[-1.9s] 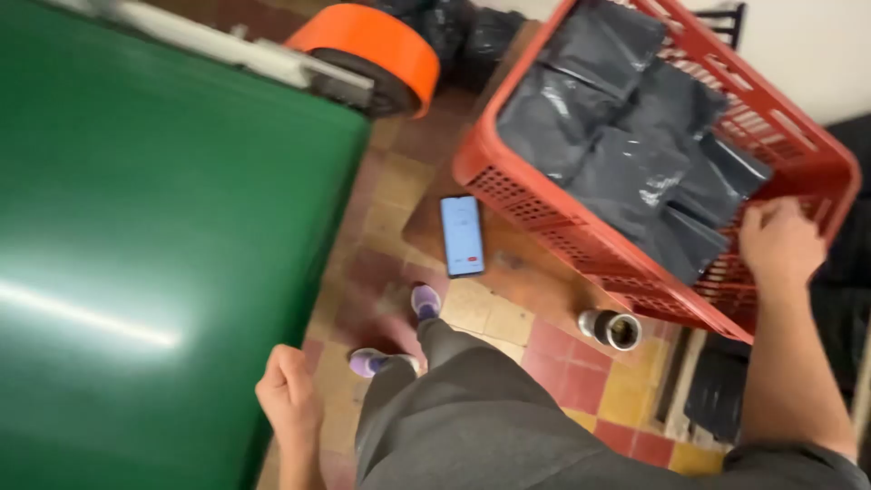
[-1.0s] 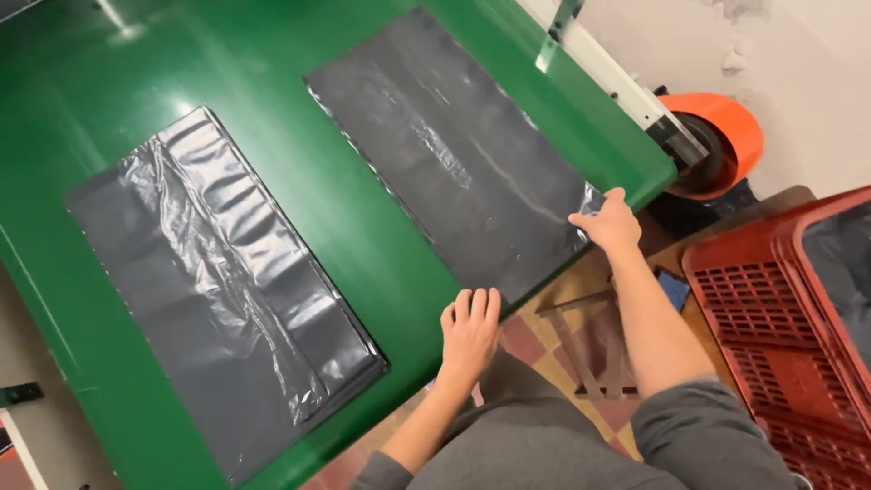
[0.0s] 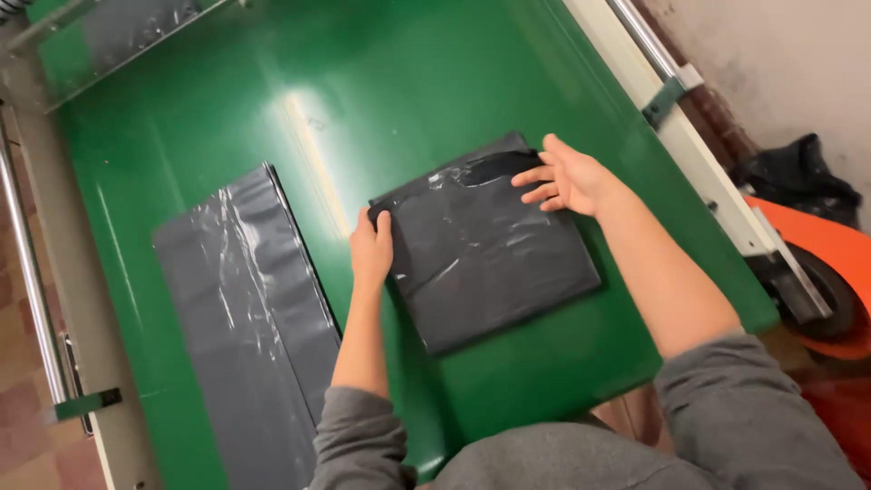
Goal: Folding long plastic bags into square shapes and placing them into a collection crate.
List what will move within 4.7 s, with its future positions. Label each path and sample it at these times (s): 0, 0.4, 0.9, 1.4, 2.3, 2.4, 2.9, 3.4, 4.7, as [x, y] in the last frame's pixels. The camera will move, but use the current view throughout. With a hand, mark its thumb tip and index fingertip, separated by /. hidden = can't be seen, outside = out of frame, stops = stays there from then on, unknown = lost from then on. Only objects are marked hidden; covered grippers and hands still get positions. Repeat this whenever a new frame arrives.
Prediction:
dark gray plastic bag: [483, 245] [484, 249] [481, 267] [491, 273] [546, 283] [551, 281] [566, 274] stops
dark gray plastic bag: [252, 333] [252, 333] [252, 333] [252, 333] [252, 333] [252, 333] [252, 333] [315, 360] [382, 309]
left hand: [384, 212]/[379, 212] [389, 212]/[372, 215] [379, 268]/[425, 249] [452, 340]/[432, 316] [509, 257]/[489, 257] [513, 248]/[492, 255] [458, 364]/[418, 346] [441, 468]/[405, 451] [267, 310]/[245, 307]
right hand: [555, 133]/[533, 155] [487, 172]/[479, 142] [512, 215]/[508, 210] [553, 282]/[550, 280] [574, 285]/[557, 280] [571, 292]/[560, 279] [527, 353]/[523, 338] [451, 458]/[418, 407] [366, 234]/[355, 210]

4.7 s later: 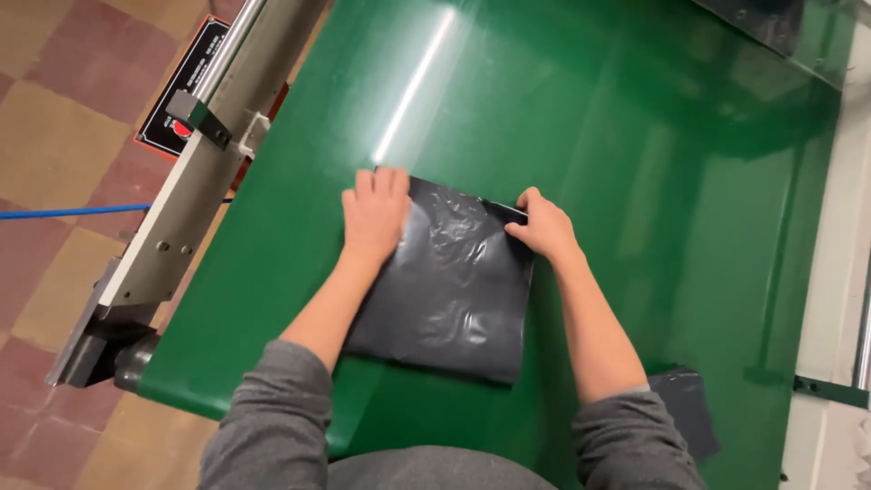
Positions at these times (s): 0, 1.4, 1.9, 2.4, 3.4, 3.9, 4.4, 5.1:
dark gray plastic bag: [685, 412] [685, 412] [685, 412] [685, 412] [651, 460] outside outside outside
dark gray plastic bag: [446, 279] [421, 337] [455, 322] [604, 414] [642, 439] outside outside outside
left hand: [406, 198]/[397, 178] [391, 394]/[386, 376] [434, 292]/[418, 278] [588, 378]/[582, 365] [617, 394]/[627, 383] outside outside outside
right hand: [511, 223]/[523, 200] [395, 391]/[390, 374] [458, 356]/[457, 339] [618, 420]/[632, 409] [649, 446]/[737, 438] outside outside outside

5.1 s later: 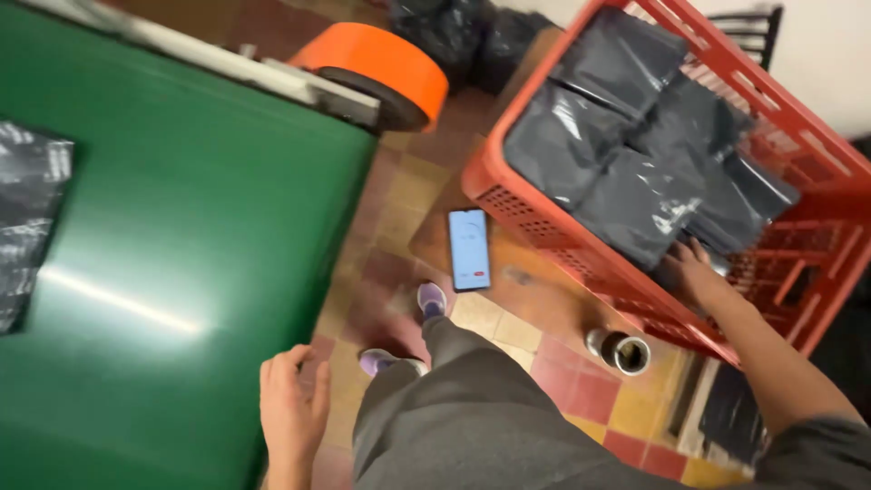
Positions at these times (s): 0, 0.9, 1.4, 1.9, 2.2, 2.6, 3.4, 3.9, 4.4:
dark gray plastic bag: [27, 218] [145, 302] [64, 405] [165, 313] [148, 310] [100, 320] [161, 319] [171, 316] [227, 298]
left hand: [325, 369]/[307, 354] [318, 385]/[275, 368] [255, 462]/[252, 454] [99, 339]/[105, 342] [111, 343]/[113, 347] [119, 347]/[153, 326] [225, 307]/[175, 297] [228, 385]/[224, 386] [209, 317]/[218, 324]
right hand: [669, 281]/[658, 254] [343, 221]/[359, 194] [298, 265]/[290, 251] [128, 195]/[174, 216] [142, 241]/[112, 217] [116, 252]/[105, 250] [157, 347]/[129, 313] [241, 374]/[192, 356] [274, 279]/[266, 281]

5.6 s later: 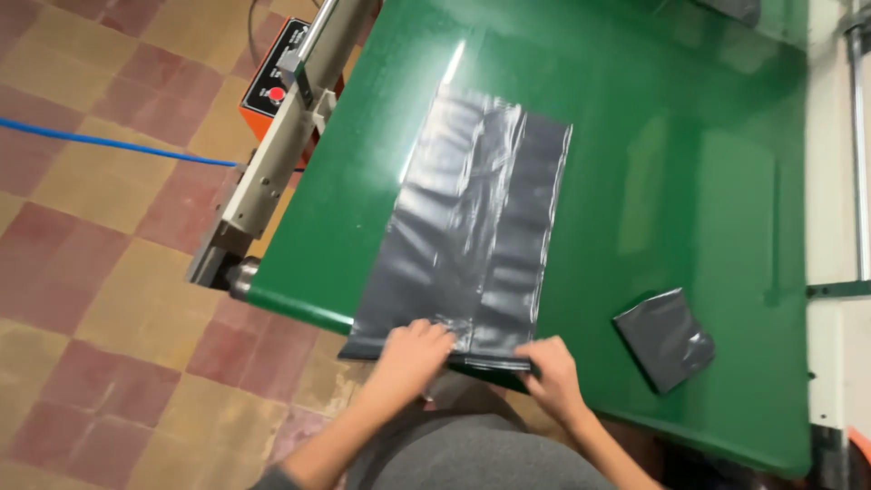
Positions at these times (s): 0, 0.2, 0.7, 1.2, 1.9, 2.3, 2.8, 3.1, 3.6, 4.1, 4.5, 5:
dark gray plastic bag: [663, 340] [663, 340] [663, 340] [663, 340] [663, 340] [663, 340] [663, 340] [663, 340] [641, 290] [614, 301] outside outside
dark gray plastic bag: [470, 231] [484, 247] [484, 218] [489, 219] [504, 236] [498, 256] [503, 261] [505, 271] [634, 290] [599, 292] outside outside
left hand: [444, 361]/[451, 342] [404, 339]/[408, 329] [455, 117]/[450, 118] [506, 165]/[498, 151] [462, 206]/[442, 177] [454, 300]/[454, 298] [494, 228]/[471, 226] [504, 234]/[498, 226] [630, 260]/[618, 255] [598, 272]/[592, 253] outside outside
right hand: [524, 366]/[519, 353] [545, 364]/[548, 356] [564, 177]/[566, 179] [551, 178]/[560, 166] [544, 286]/[542, 277] [481, 299]/[480, 279] [514, 286]/[508, 280] [506, 300]/[502, 298] [671, 304]/[700, 312] [642, 310]/[694, 301] outside outside

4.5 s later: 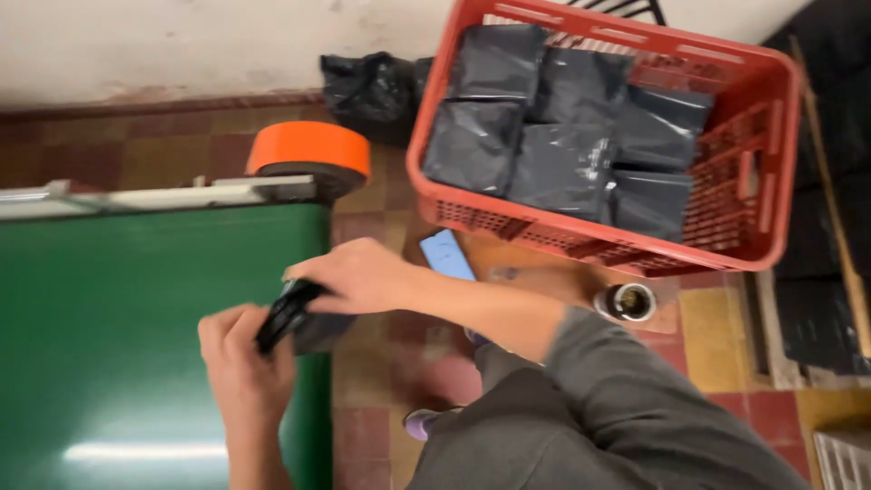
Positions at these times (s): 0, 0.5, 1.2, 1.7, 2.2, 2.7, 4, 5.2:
dark gray plastic bag: [302, 318] [653, 167] [672, 168] hidden hidden hidden hidden hidden
dark gray plastic bag: [298, 316] [655, 162] [671, 166] hidden hidden hidden hidden hidden
dark gray plastic bag: hidden hidden hidden [72, 430] [189, 422] [160, 485] [192, 433] [250, 376]
left hand: [278, 323]/[256, 309] [509, 217]/[507, 183] [433, 311]/[418, 293] [377, 418]/[355, 414] [343, 446]/[326, 439] outside outside/[177, 466] [281, 455]/[277, 454]
right hand: [313, 310]/[289, 275] [691, 148]/[683, 138] [680, 203]/[636, 167] [680, 135]/[678, 116] [329, 295]/[327, 246] [267, 285]/[280, 295] [127, 398]/[108, 411] [275, 451]/[230, 457]

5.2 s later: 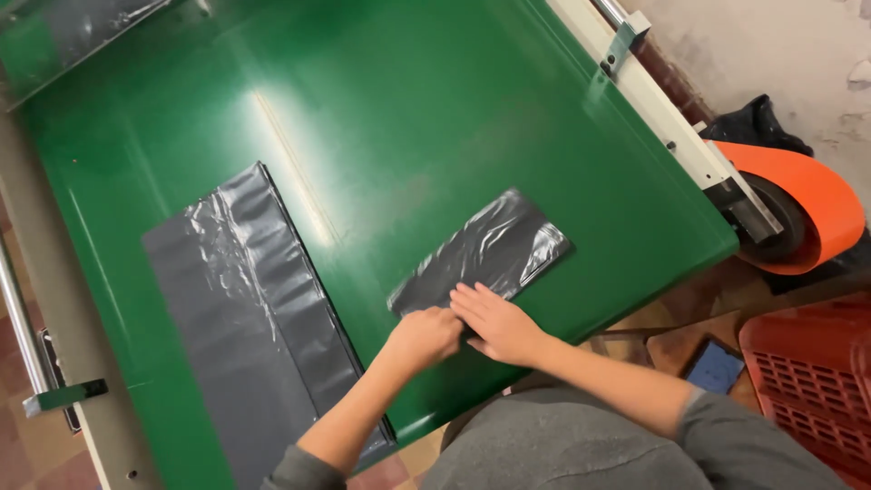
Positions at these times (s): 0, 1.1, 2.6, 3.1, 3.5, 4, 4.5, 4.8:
dark gray plastic bag: [480, 259] [531, 214] stops
dark gray plastic bag: [259, 324] [259, 324] [293, 265] [305, 263] [316, 293] [315, 322] [339, 311] [336, 321]
left hand: [452, 339]/[448, 332] [405, 424]/[345, 408] [203, 241]/[196, 242] [263, 256]/[272, 250] [213, 314]/[249, 292] [296, 390]/[293, 389] [294, 306]/[292, 319] [296, 315]/[276, 321]
right hand: [472, 343]/[454, 305] [446, 400]/[422, 383] [303, 178]/[296, 149] [319, 190]/[312, 174] [372, 290]/[357, 288] [334, 376]/[300, 366] [363, 323]/[353, 321] [362, 329]/[357, 329]

